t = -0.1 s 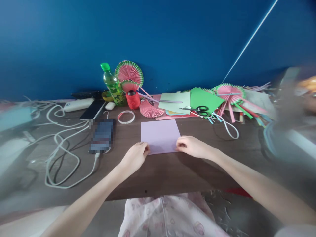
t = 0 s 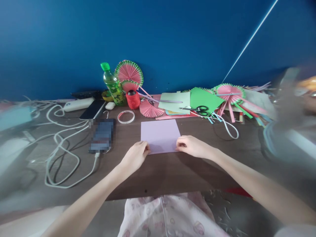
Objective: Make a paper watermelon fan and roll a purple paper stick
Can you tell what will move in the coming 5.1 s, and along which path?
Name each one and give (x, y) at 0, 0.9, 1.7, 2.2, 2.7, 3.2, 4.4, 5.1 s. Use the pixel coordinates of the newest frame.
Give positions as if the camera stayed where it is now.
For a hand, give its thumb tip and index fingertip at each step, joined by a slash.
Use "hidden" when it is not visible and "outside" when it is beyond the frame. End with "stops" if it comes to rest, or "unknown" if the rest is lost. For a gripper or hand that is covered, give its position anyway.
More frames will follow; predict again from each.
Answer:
left hand: (148, 151)/(148, 154) (149, 156)/(163, 154) (144, 162)/(151, 153) (150, 155)/(149, 157) (151, 150)/(149, 154) (150, 147)/(153, 146) (149, 152)/(150, 154) (150, 145)/(151, 147)
right hand: (177, 148)/(181, 151) (177, 149)/(166, 152) (192, 152)/(179, 152) (183, 151)/(180, 152) (174, 150)/(175, 152) (175, 147)/(172, 146) (178, 150)/(179, 154) (176, 145)/(178, 147)

